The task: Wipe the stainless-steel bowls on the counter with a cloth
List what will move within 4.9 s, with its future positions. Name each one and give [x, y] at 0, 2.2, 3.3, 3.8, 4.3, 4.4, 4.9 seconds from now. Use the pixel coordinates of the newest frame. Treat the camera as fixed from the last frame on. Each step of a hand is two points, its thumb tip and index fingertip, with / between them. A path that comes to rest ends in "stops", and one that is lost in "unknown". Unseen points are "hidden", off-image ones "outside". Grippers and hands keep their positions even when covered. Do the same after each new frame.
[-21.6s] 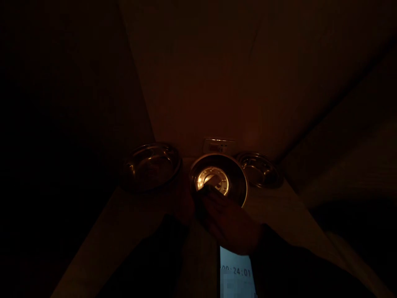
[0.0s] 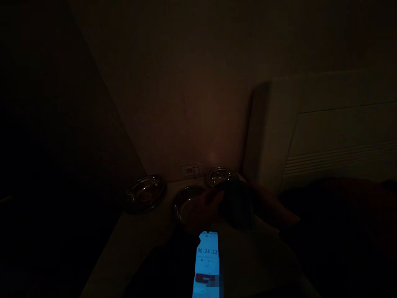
deep stainless-steel bowl: [189, 204] [193, 196] [187, 183] [184, 184] [182, 185] [180, 185] [179, 179]
dark cloth: [236, 203] [223, 208] [219, 207] [212, 200] [205, 199] [206, 197] [191, 191]
left hand: [221, 192]/[221, 189] [187, 195]/[191, 195] [176, 185]/[183, 186] unknown
right hand: [242, 182]/[228, 188] [228, 189]/[224, 191] [227, 191]/[224, 193] [219, 184]/[217, 181] [211, 190]/[212, 189] [209, 187]/[210, 186] [188, 177]/[189, 176]

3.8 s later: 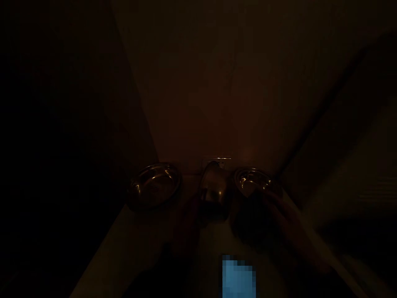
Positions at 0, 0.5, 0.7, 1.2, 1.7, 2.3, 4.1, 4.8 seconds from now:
deep stainless-steel bowl: [216, 191] [209, 190] [208, 190] [206, 178] [202, 181] [199, 182] hidden [208, 180]
dark cloth: [249, 218] [240, 215] [246, 215] [226, 205] [209, 201] [206, 207] [203, 201] [205, 199]
right hand: [266, 199]/[258, 190] [255, 207]/[251, 202] [255, 203]/[251, 199] [223, 181]/[222, 179] [212, 196]/[207, 183] [211, 210]/[199, 202] [206, 210]/[195, 199] [206, 207]/[196, 198]

